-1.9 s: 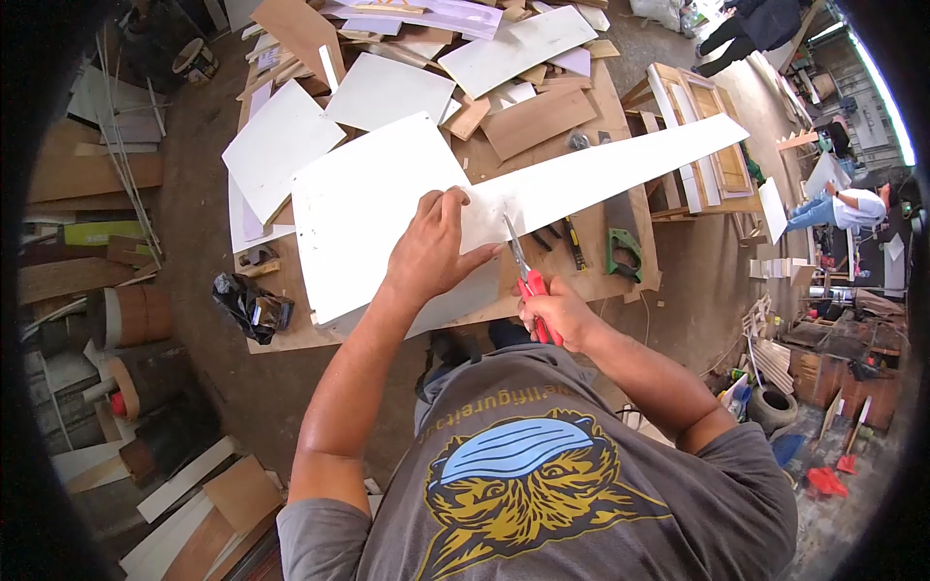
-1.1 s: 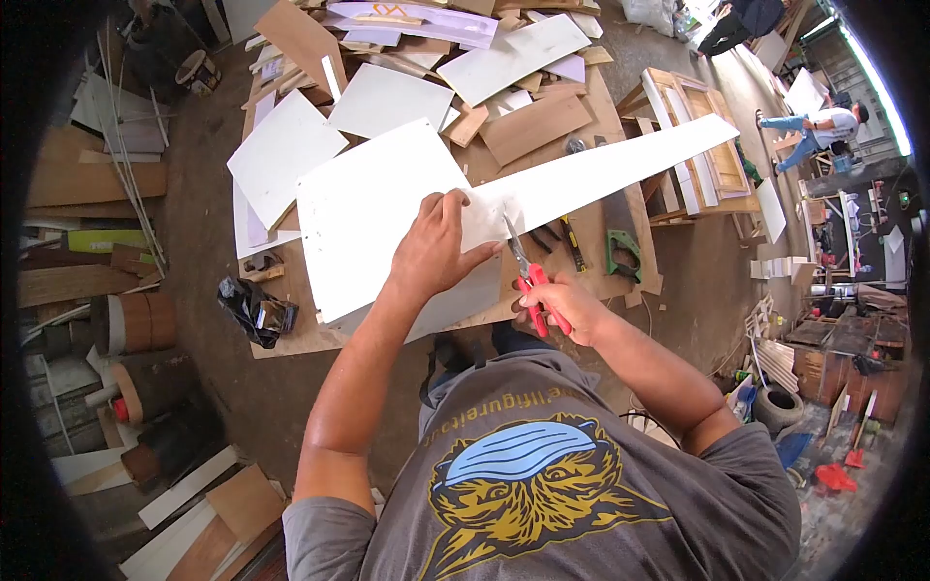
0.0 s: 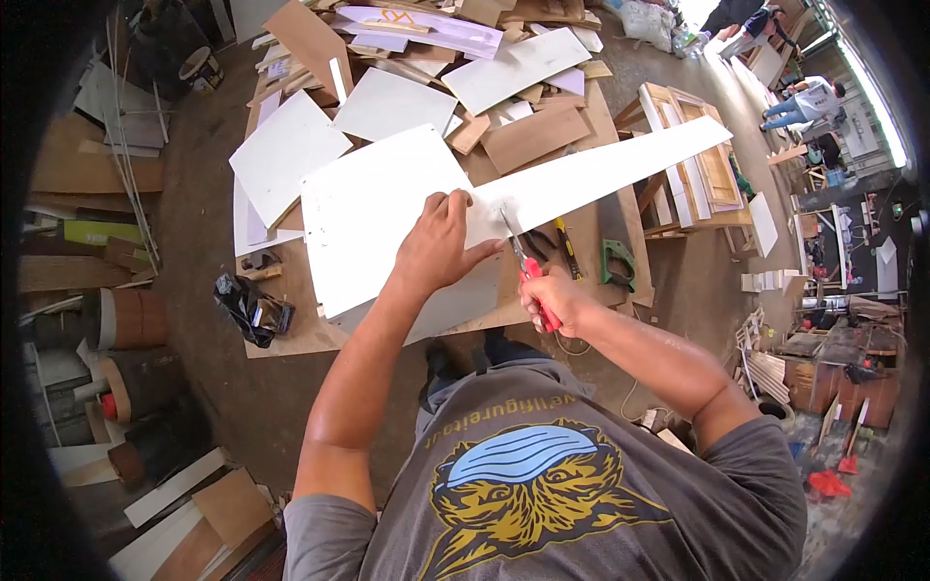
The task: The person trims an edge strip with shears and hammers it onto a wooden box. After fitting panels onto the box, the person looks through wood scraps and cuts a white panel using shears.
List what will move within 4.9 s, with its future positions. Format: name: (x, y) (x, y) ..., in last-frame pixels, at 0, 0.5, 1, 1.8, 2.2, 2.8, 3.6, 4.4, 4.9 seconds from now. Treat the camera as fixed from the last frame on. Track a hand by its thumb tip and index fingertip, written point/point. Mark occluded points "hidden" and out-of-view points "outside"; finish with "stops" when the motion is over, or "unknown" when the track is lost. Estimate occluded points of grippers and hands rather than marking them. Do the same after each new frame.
long white panel strip: (509, 200) (512, 207) (511, 209) (524, 206) (567, 258) (529, 416) (234, 411) (206, 240) (164, 202)
red-handled shears: (527, 267) (536, 272) (531, 277) (551, 305) (627, 282) (598, 416) (272, 437) (220, 274) (173, 235)
left hand: (499, 246)/(464, 201) (502, 253)/(469, 210) (502, 263)/(472, 210) (503, 251)/(471, 201) (538, 311)/(526, 257) (524, 453)/(469, 412) (235, 440)/(229, 425) (187, 266)/(189, 236) (122, 283)/(130, 270)
right hand: (522, 296)/(526, 297) (528, 286)/(520, 297) (521, 303)/(528, 306) (542, 333)/(528, 315) (600, 280)/(595, 279) (560, 427)/(564, 429) (254, 438)/(260, 438) (204, 265)/(210, 264) (168, 218)/(172, 222)

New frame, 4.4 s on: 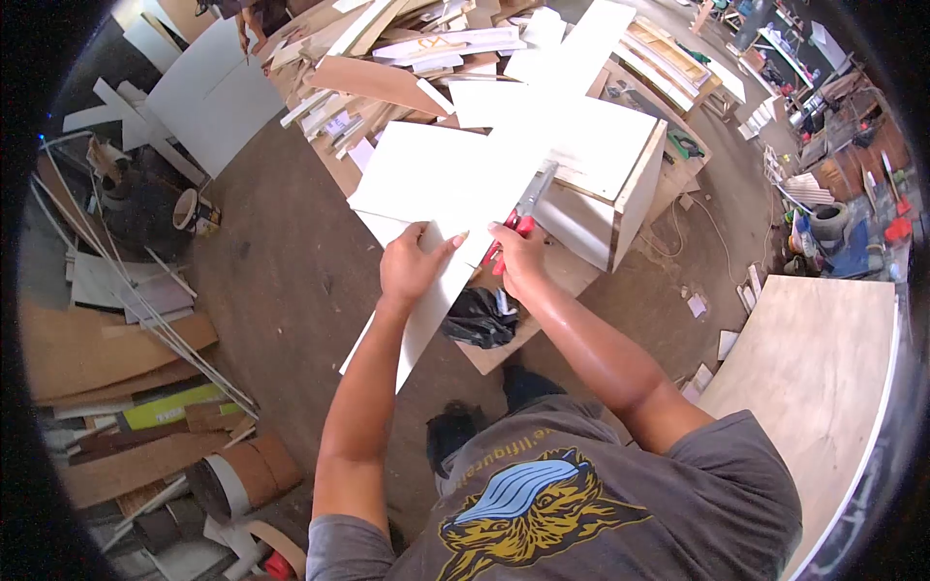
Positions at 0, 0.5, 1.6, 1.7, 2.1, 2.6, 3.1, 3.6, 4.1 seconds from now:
long white panel strip: (480, 200) (358, 217) (342, 115) (351, 115) (350, 125) (356, 125) (363, 128) (358, 126) (354, 137)
red-handled shears: (522, 216) (409, 230) (341, 178) (339, 179) (329, 174) (334, 167) (340, 172) (342, 169) (336, 177)
left hand: (460, 242)/(424, 228) (340, 329)/(338, 313) (307, 134)/(325, 140) (313, 134)/(329, 140) (316, 139)/(322, 141) (320, 140)/(325, 139) (327, 143)/(331, 141) (323, 142)/(328, 142) (320, 150)/(328, 151)
right hand: (490, 224)/(495, 220) (387, 220)/(394, 223) (325, 193)/(334, 191) (327, 192)/(332, 192) (319, 188)/(321, 194) (324, 175)/(325, 186) (328, 182)/(330, 189) (330, 177)/(332, 185) (325, 190)/(327, 196)

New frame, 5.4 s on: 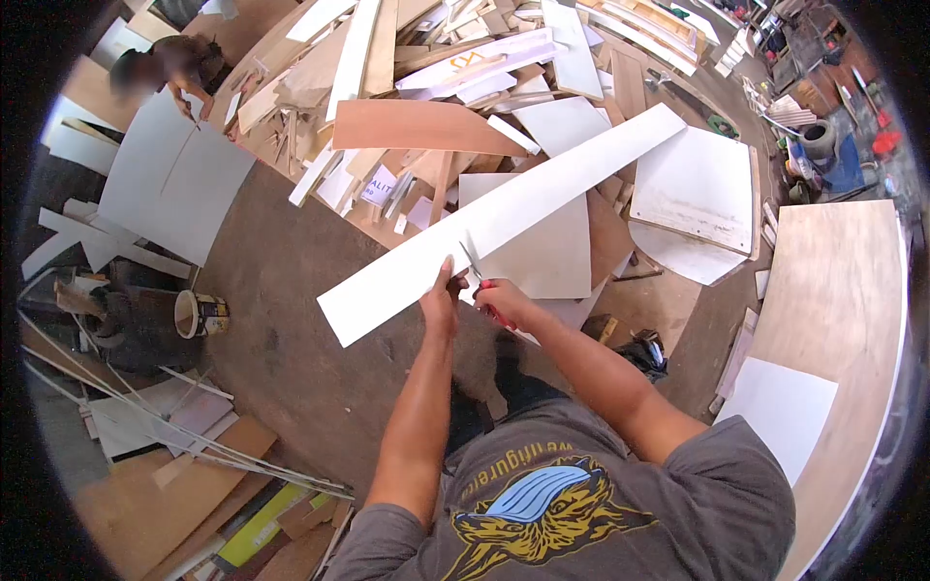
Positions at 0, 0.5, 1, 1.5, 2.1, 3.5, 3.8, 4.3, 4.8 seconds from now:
long white panel strip: (491, 221) (511, 266) (630, 279) (639, 271) (581, 252) (556, 249) (564, 251) (554, 252) (537, 244)
red-handled shears: (481, 282) (516, 333) (628, 335) (648, 324) (599, 307) (587, 295) (590, 299) (581, 293) (560, 313)
left hand: (449, 261)/(449, 257) (472, 318)/(465, 309) (597, 317)/(597, 313) (616, 311)/(619, 311) (555, 295)/(556, 290) (540, 280)/(532, 277) (546, 281)/(545, 279) (542, 276)/(540, 274) (510, 300)/(507, 288)
right hand: (475, 301)/(476, 301) (512, 355)/(521, 360) (620, 365)/(621, 365) (646, 344)/(648, 348) (601, 327)/(605, 328) (603, 315)/(595, 315) (607, 320)/(605, 322) (594, 314)/(587, 313) (570, 343)/(567, 333)

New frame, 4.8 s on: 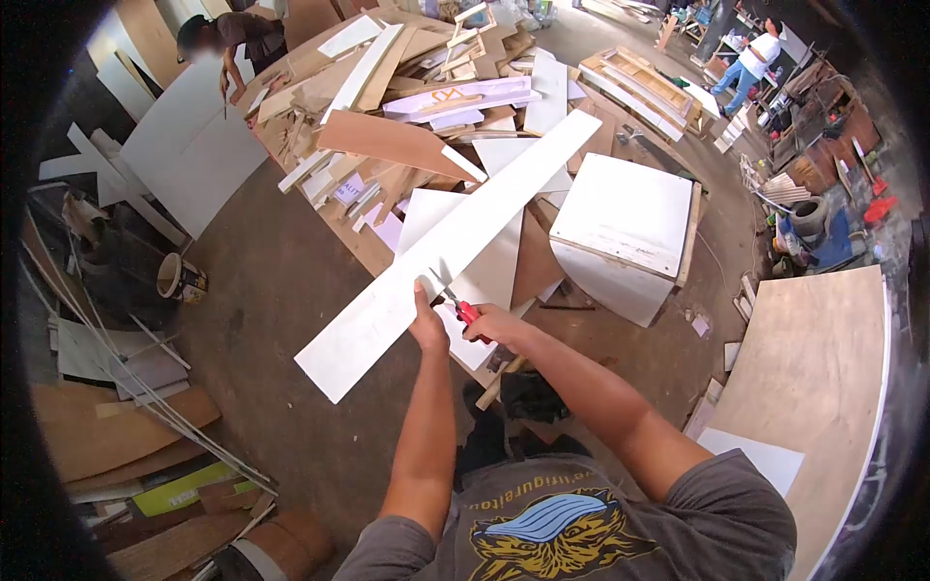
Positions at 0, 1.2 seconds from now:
long white panel strip: (450, 243) (497, 418)
red-handled shears: (461, 306) (484, 469)
left hand: (415, 285)/(420, 279) (440, 449)/(453, 434)
right hand: (465, 337)/(466, 329) (480, 493)/(485, 490)

